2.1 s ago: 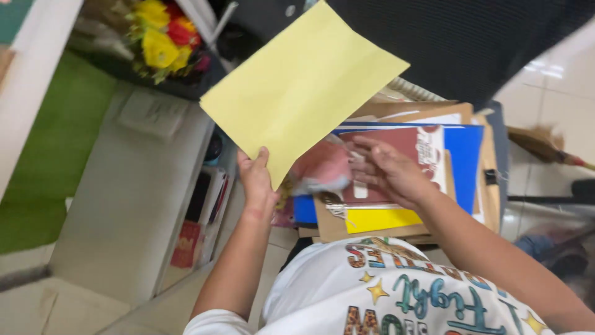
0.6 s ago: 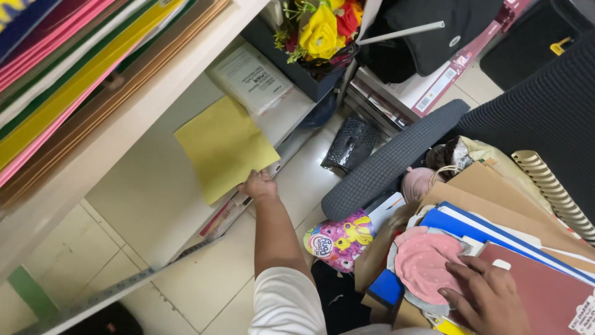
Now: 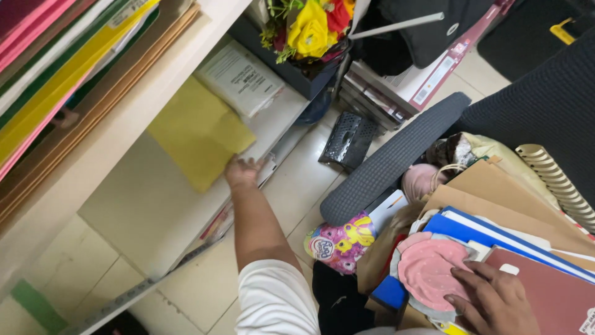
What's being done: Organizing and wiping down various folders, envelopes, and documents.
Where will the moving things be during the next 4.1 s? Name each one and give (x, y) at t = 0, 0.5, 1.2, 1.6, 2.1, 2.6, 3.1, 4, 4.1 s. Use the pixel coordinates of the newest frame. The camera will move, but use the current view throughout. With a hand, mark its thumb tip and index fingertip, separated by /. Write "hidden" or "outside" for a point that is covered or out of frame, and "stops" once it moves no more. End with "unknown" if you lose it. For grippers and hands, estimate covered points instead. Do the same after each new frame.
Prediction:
pale yellow envelope: (200, 133) (203, 165) stops
pink and grey round cloth: (431, 271) (448, 283) (546, 312) (535, 308) (496, 298) outside (586, 315) (522, 320) hidden
maroon notebook: (549, 298) (549, 298) (549, 298) (508, 317) (524, 319) outside outside (536, 315) (541, 317)
white worn notebook: hidden hidden (493, 303) (493, 303) (493, 303) (493, 303) (493, 303) (493, 303) outside
left hand: (234, 157)/(239, 154) (356, 217)/(350, 204) (450, 322)/(442, 284) (460, 314)/(439, 282) (451, 303)/(441, 294) (520, 319)/(515, 277) (532, 311)/(532, 261) (480, 307)/(465, 274) (489, 309)/(473, 274)
right hand: (452, 302)/(460, 272) (481, 304)/(490, 300) outside/(530, 312) outside/(520, 309) outside/(478, 313) outside outside (466, 327)/(460, 306) outside/(446, 315)

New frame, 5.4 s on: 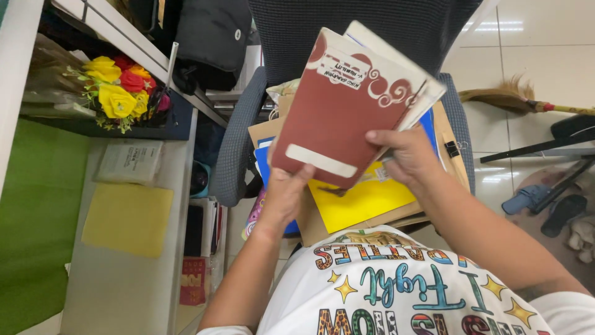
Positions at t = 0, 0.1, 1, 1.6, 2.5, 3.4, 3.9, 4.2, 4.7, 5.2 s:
pink and grey round cloth: hidden hidden hidden hidden hidden hidden hidden (433, 160) (406, 152) (385, 146)
maroon notebook: (344, 110) (368, 103) (491, 86) (331, 166) (302, 142) (291, 132) (328, 141) (326, 135) (358, 146) (341, 160)
white worn notebook: (404, 74) (428, 52) (459, 73) (369, 111) (310, 104) (314, 79) (339, 92) (353, 80) (362, 134) (354, 142)
bright yellow notebook: (363, 197) (363, 197) (336, 145) (332, 86) (349, 149) (369, 163) (378, 102) (405, 137) (336, 126) (375, 139)
left hand: (313, 165)/(287, 134) (303, 162)/(281, 131) (294, 139)/(304, 141) (268, 145)/(295, 131) (288, 151)/(317, 132) (269, 153)/(279, 131) (307, 159)/(320, 138) (312, 155)/(316, 135) (307, 157)/(313, 139) (319, 178)/(306, 143)
right hand: (368, 135)/(368, 100) (392, 126)/(394, 83) (517, 91)/(490, 54) (355, 143)/(347, 125) (352, 149)/(353, 115) (386, 125)/(377, 111) (401, 141)/(379, 117) (426, 116)/(390, 101) (366, 165)/(362, 139) (379, 179)/(380, 162)

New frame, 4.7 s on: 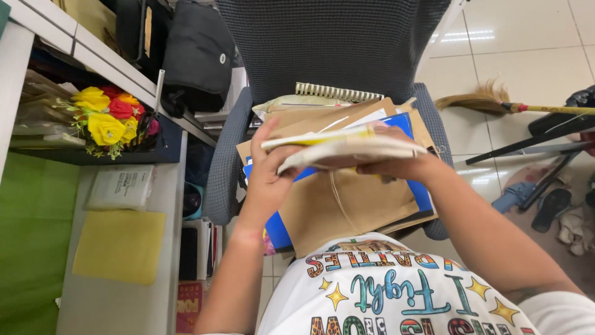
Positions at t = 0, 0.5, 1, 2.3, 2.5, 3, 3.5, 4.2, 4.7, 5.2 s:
pink and grey round cloth: (396, 159) (375, 154) (358, 150) (410, 141) (422, 139) (415, 138) (438, 130) hidden hidden hidden
maroon notebook: (349, 156) (333, 170) (340, 178) (389, 180) (384, 202) hidden hidden hidden hidden (334, 173)
white worn notebook: (349, 145) (343, 154) (344, 171) (384, 160) (379, 190) (343, 197) (379, 193) hidden hidden (320, 110)
bright yellow notebook: (325, 138) (365, 148) (344, 166) (384, 144) (370, 181) (341, 180) (363, 180) hidden hidden (317, 103)
brown string-tied envelope: (346, 205) (346, 205) (346, 205) (352, 222) (342, 176) (331, 140) (341, 149) (377, 179) (373, 173) (302, 103)
left hand: (299, 169)/(304, 152) (313, 188)/(298, 155) (319, 187)/(308, 167) (331, 199)/(317, 179) (324, 176)/(316, 168) (328, 159)/(332, 144) (249, 180)/(226, 161) (340, 186)/(313, 152) (329, 184)/(304, 155) (314, 194)/(299, 157)
right hand: (358, 174)/(352, 149) (372, 187)/(372, 170) (352, 196)/(354, 169) (414, 187)/(407, 166) (421, 200)/(414, 186) (370, 180)/(358, 174) (389, 160)/(388, 163) (397, 166)/(397, 153) (389, 157)/(392, 137) (348, 159)/(353, 123)

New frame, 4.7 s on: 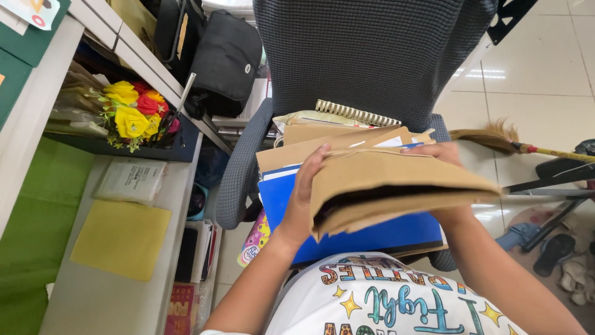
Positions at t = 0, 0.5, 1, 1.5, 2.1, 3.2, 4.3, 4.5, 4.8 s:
pink and grey round cloth: hidden hidden (391, 210) (371, 223) (370, 219) (386, 211) (427, 256) (434, 264) (401, 223)
maroon notebook: hidden (349, 184) (316, 203) (273, 221) (274, 213) (182, 223) (157, 164) (142, 168) (142, 168)
white worn notebook: hidden (341, 122) (289, 151) (241, 186) (241, 182) hidden hidden hidden hidden
bright yellow notebook: hidden (339, 116) (291, 142) (235, 184) hidden hidden (139, 182) hidden hidden
brown string-tied envelope: (390, 186) (328, 114) (282, 140) (228, 181) (229, 176) (216, 227) (159, 183) (138, 187) (138, 187)
left hand: (343, 195)/(324, 162) (328, 202)/(316, 166) (301, 217)/(294, 188) (266, 236)/(257, 218) (272, 228)/(259, 216) (178, 238)/(183, 230) (157, 182)/(135, 188) (174, 206)/(153, 209) (302, 263)/(295, 235)
right hand: (404, 174)/(408, 156) (364, 172)/(371, 139) (364, 153)/(370, 127) (334, 204)/(343, 162) (330, 199)/(338, 163) (348, 186)/(356, 157) unknown

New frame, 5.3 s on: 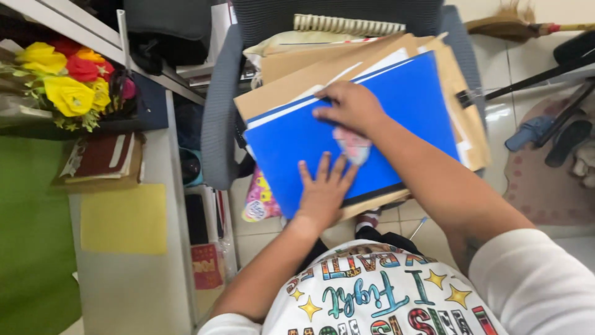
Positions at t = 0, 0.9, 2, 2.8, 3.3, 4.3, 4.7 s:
pink and grey round cloth: (352, 144) (373, 97) (417, 45) (441, 47) (436, 50) (435, 67) (424, 62)
left hand: (344, 208)/(358, 164) (291, 197)/(272, 189) (321, 147)/(310, 141) (315, 144)/(284, 131) (314, 145)/(282, 130) (313, 141)/(269, 127) (342, 178)/(335, 124)
right hand: (319, 117)/(320, 95) (366, 151)/(352, 113) (395, 86)/(399, 50) (409, 78)/(429, 48) (397, 88)/(412, 53) (408, 104)/(417, 71) (414, 92)/(420, 69)

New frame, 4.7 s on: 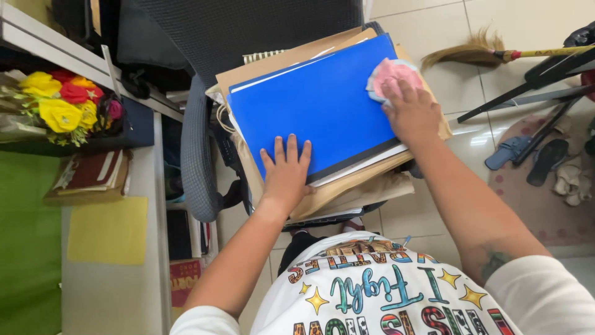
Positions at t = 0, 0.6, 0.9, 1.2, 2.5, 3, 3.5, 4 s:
pink and grey round cloth: (393, 81) (447, 117) (360, 165) hidden hidden hidden hidden (335, 123)
blue folder: (325, 112) (346, 104) (355, 109) (357, 107) (333, 91) (319, 103) (304, 133) (135, 199)
left hand: (315, 192)/(307, 141) (317, 161)/(317, 148) (317, 156)/(320, 150) (326, 172)/(329, 152) (331, 186)/(324, 154) (213, 153)/(255, 134) (275, 159)/(278, 133) (224, 232)/(222, 212)
right hand: (385, 109)/(390, 87) (436, 139)/(446, 120) (383, 153)/(364, 145) (380, 119)/(364, 114) (340, 134)/(333, 127) (352, 137)/(342, 130) (365, 118)/(347, 120) (328, 130)/(351, 104)

